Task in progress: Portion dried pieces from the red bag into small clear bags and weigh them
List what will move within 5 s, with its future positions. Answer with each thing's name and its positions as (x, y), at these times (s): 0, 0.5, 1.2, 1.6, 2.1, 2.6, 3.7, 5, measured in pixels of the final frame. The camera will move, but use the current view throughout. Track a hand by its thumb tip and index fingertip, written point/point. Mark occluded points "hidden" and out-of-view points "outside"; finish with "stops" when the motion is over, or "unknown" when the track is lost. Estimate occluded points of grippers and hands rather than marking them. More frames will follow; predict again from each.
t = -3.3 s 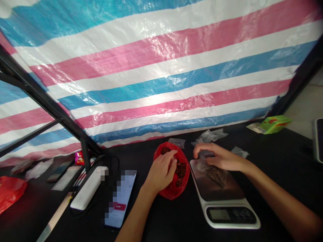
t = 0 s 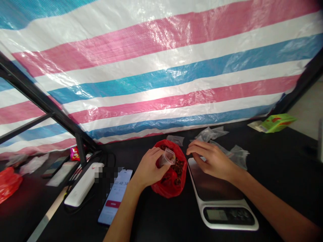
small clear bag of dried pieces: (167, 159) (179, 174) (214, 176) (215, 177) (215, 177) (215, 178) (166, 157) (168, 158)
left hand: (168, 163)/(169, 159) (185, 173)/(181, 163) (171, 160)/(176, 158) (172, 161)/(176, 163) (173, 161)/(178, 163) (173, 161)/(177, 164) (162, 161)/(166, 154) (171, 161)/(170, 161)
right hand: (194, 154)/(186, 156) (185, 167)/(176, 161) (208, 159)/(197, 157) (207, 149)/(201, 150) (206, 151)/(200, 151) (204, 160)/(198, 161) (194, 151)/(194, 156) (185, 162)/(178, 153)

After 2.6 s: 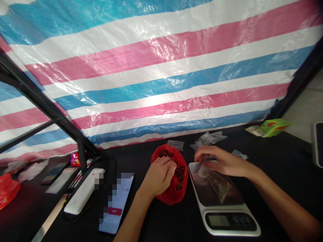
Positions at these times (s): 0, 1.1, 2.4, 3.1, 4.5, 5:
small clear bag of dried pieces: (216, 182) (167, 162) (169, 162) (214, 172) (210, 176) (210, 176)
left hand: (174, 165)/(178, 168) (163, 166)/(167, 158) (172, 166)/(171, 166) (177, 170)/(181, 167) (170, 163)/(173, 167) (170, 163)/(173, 168)
right hand: (204, 164)/(198, 165) (194, 155)/(194, 160) (186, 166)/(178, 158) (202, 153)/(207, 159) (204, 150)/(198, 156) (204, 160)/(196, 163)

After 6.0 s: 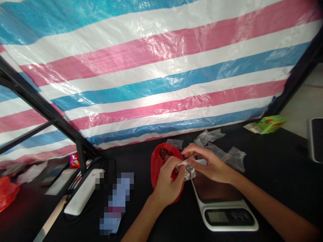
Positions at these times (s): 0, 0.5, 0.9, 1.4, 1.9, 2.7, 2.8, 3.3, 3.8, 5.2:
small clear bag of dried pieces: (188, 171) (187, 170) (185, 170) (185, 169) (185, 172) (187, 172) (186, 171) (186, 171) (195, 145) hidden
small clear plastic bag: (175, 143) (175, 143) (175, 143) (175, 143) (175, 143) (175, 143) (175, 143) (175, 143) (175, 143) (171, 137)
left hand: (185, 166)/(187, 169) (182, 165)/(183, 169) (181, 166)/(184, 169) (181, 166)/(185, 168) (183, 169)/(185, 170) (180, 165)/(179, 170) (181, 166)/(180, 170) (180, 166)/(180, 168) (168, 161)/(174, 162) (172, 162)/(176, 158)
right hand: (188, 162)/(182, 155) (191, 157)/(187, 149) (188, 161)/(182, 148) (186, 163)/(181, 151) (186, 165)/(181, 153) (187, 165)/(183, 154) (186, 166)/(182, 155) (186, 164)/(183, 153) (196, 143)/(195, 142) (180, 146)/(174, 141)

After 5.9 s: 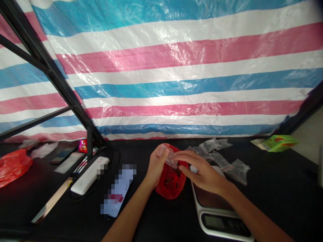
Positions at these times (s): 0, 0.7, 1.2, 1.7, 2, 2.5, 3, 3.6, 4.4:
small clear plastic bag: (169, 157) (160, 159) (157, 155) (157, 156) (158, 155) (157, 153) (159, 153) (164, 160) (165, 158)
small clear plastic scoop: hidden (175, 162) (174, 159) (171, 162) (173, 159) (174, 158) (172, 158) (170, 157) (170, 155)
left hand: (166, 148)/(168, 146) (163, 159)/(164, 156) (164, 154)/(164, 153) (163, 157)/(161, 160) (167, 155)/(163, 156) (166, 155)/(164, 156) (160, 156)/(162, 151) (166, 163)/(167, 157) (171, 162)/(169, 158)
right hand: (181, 168)/(173, 161) (176, 164)/(171, 160) (178, 162)/(171, 159) (177, 166)/(168, 163) (177, 163)/(170, 158) (177, 161)/(172, 159) unknown

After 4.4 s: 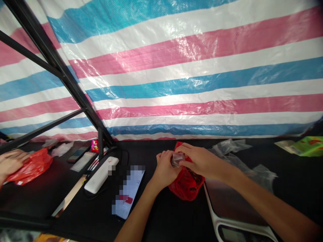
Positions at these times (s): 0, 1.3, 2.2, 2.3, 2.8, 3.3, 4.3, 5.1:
small clear plastic bag: (175, 161) (178, 162) (177, 162) (176, 161) (177, 160) (169, 157) (159, 154) (176, 167)
red plastic bag of dried pieces: (186, 174) (186, 174) (186, 174) (186, 174) (186, 174) (186, 174) (183, 166) (186, 172)
small clear plastic scoop: (180, 157) (182, 161) (181, 160) (181, 160) (181, 157) (188, 162) (198, 157) (184, 163)
left hand: (181, 164)/(179, 160) (177, 167)/(180, 161) (175, 166)/(178, 159) (175, 165)/(177, 158) (179, 161)/(179, 158) (173, 157)/(169, 158) (160, 155)/(159, 155) (185, 178)/(176, 164)
right hand: (181, 162)/(175, 156) (184, 166)/(180, 163) (181, 164)/(176, 161) (181, 164)/(175, 161) (183, 160)/(175, 157) (192, 161)/(188, 164) (201, 160)/(198, 160) (186, 168)/(182, 164)

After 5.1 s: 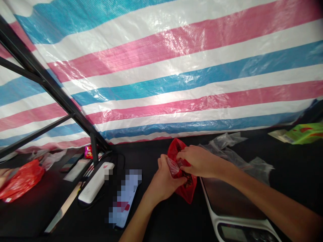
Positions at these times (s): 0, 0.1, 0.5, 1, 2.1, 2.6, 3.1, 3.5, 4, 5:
small clear plastic bag: (173, 167) (172, 167) (158, 157) (160, 157) (162, 158) (162, 158) (163, 156) (171, 162) (173, 162) (164, 159)
red plastic bag of dried pieces: (183, 171) (183, 171) (181, 164) (181, 166) (182, 166) (183, 166) (184, 168) stops
small clear plastic scoop: (181, 162) (180, 162) (185, 162) (185, 162) (181, 161) (180, 161) (179, 159) (178, 158) (178, 158) (188, 151)
left hand: (182, 178)/(172, 164) (177, 176)/(171, 164) (164, 160)/(160, 155) (169, 159)/(164, 156) (173, 158)/(169, 156) (173, 157)/(169, 156) (168, 158)/(165, 149) (173, 163)/(175, 155) (181, 163)/(181, 159) (172, 154)/(167, 159)
right hand: (183, 167)/(179, 164) (180, 166)/(178, 163) (188, 163)/(187, 162) (189, 164)/(183, 161) (184, 165)/(179, 161) (182, 165)/(178, 161) unknown

